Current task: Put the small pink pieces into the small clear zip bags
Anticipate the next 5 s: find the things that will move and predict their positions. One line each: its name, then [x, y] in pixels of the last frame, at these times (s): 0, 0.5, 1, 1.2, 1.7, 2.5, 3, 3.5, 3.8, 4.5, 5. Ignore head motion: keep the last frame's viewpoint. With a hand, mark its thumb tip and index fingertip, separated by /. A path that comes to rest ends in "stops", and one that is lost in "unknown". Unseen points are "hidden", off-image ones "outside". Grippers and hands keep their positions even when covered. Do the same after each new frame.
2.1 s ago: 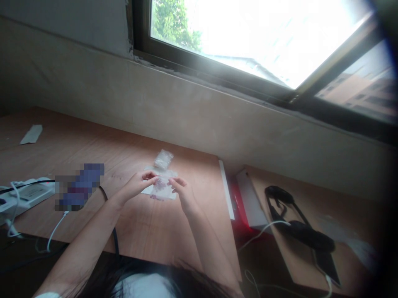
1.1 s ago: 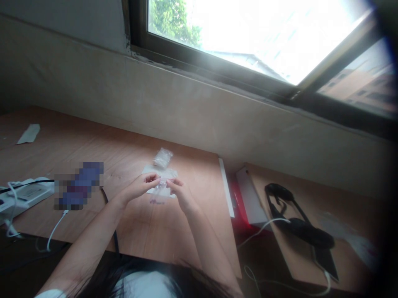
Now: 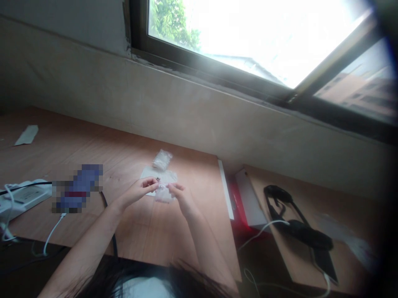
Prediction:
small clear zip bag: [163, 194] [160, 196] [161, 192] [161, 188] [163, 186] [197, 199] stops
small clear zip bag: hidden hidden hidden hidden hidden hidden hidden [159, 158] [158, 175] [158, 189] [154, 193]
left hand: [159, 185]/[160, 188] [159, 187]/[159, 192] [161, 183]/[162, 185] [159, 180]/[159, 184] [162, 179]/[163, 183] [143, 184]/[144, 186] [141, 187]/[143, 187] [141, 187]/[143, 188] [141, 181]/[145, 183] [156, 187]/[157, 189] [156, 188]/[155, 192]
right hand: [170, 185]/[166, 187] [167, 189]/[167, 191] [165, 182]/[168, 186] [165, 180]/[167, 185] [168, 178]/[171, 185] [197, 195]/[199, 197] [185, 179]/[188, 174] [166, 159]/[163, 160] [170, 173]/[169, 173] [164, 186]/[165, 187] [158, 186]/[156, 192]

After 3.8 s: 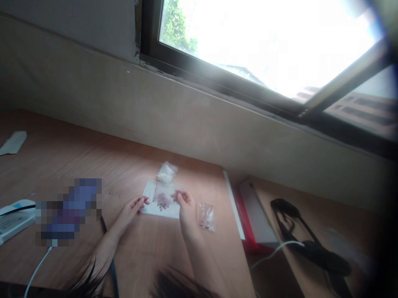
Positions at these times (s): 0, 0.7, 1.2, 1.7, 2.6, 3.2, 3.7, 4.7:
small clear zip bag: [165, 195] [167, 214] [163, 219] [165, 221] [165, 214] [155, 204] [156, 204] [150, 200]
left hand: [145, 200]/[149, 201] [166, 212]/[166, 214] [166, 214]/[165, 218] [167, 213]/[165, 219] [168, 226]/[172, 201] [157, 207]/[161, 196] [159, 207]/[161, 197] [154, 201]/[154, 192]
right hand: [180, 192]/[177, 191] [175, 210]/[175, 211] [167, 211]/[165, 217] [170, 215]/[166, 219] [174, 209]/[171, 214] [177, 204]/[174, 201] [168, 201]/[165, 200] [157, 195]/[155, 194]

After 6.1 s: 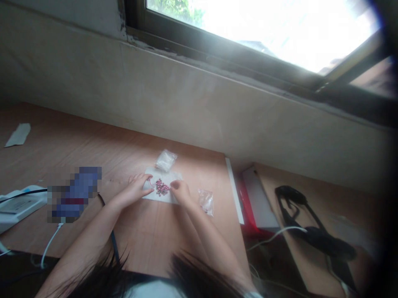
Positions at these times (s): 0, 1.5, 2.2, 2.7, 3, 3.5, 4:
right hand: [172, 187]/[170, 185] [164, 185]/[165, 186] [169, 189]/[169, 190] [166, 184]/[166, 185] [164, 185]/[163, 187] [165, 185]/[165, 186] [160, 182]/[159, 183]

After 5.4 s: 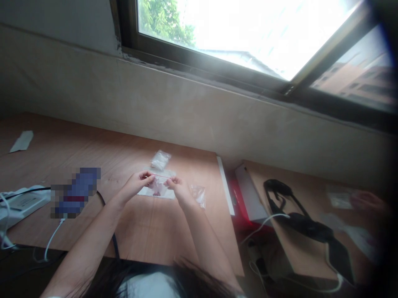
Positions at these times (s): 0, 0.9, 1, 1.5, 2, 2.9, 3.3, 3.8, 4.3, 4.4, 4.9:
small clear zip bag: [160, 185] [163, 190] [164, 191] [165, 196] [165, 196] [199, 193] stops
small clear zip bag: hidden hidden hidden hidden hidden hidden hidden hidden [159, 159] [159, 159] [178, 158]
left hand: [157, 177]/[157, 180] [165, 184]/[165, 187] [165, 186]/[166, 189] [159, 189]/[159, 191] [162, 184]/[163, 190] [143, 193]/[145, 190] stops
right hand: [167, 179]/[167, 182] [167, 182]/[165, 184] [167, 183]/[167, 185] [172, 189]/[171, 193] [167, 196]/[164, 198] [202, 197]/[208, 197] [204, 196]/[207, 195] [175, 172]/[175, 168] [163, 164]/[160, 167] [164, 164]/[161, 167] [184, 162]/[181, 161]

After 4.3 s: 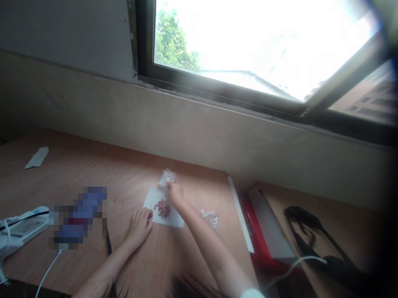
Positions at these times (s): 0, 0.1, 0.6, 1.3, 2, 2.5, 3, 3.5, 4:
small clear zip bag: [166, 180] [167, 179] [188, 182] [176, 217] [168, 217] [166, 212] [166, 207] [164, 215] [153, 215]
left hand: [150, 219]/[152, 218] [149, 219]/[152, 218] [149, 220]/[152, 218] [166, 224]/[168, 222] [169, 223]/[169, 225] [163, 211]/[159, 213] [163, 205]/[169, 197] [169, 224]/[173, 206] [158, 221]/[159, 208]
right hand: [170, 186]/[168, 189] [171, 186]/[168, 189] [194, 187]/[190, 185] [186, 217]/[185, 214] [170, 218]/[168, 225] [173, 215]/[170, 222] [172, 209]/[167, 214] [173, 212]/[168, 215] [176, 219]/[175, 217]

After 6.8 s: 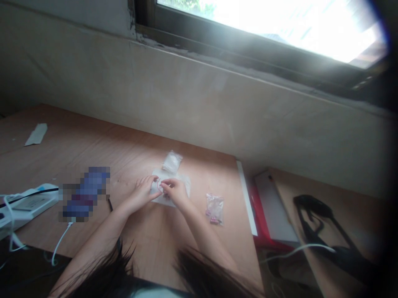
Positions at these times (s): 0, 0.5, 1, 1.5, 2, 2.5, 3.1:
right hand: [165, 183]/[164, 183] [172, 191]/[172, 192] [170, 191]/[170, 191] [174, 192]/[176, 191] [174, 188]/[173, 190] [171, 192]/[171, 194] [171, 189]/[171, 188]

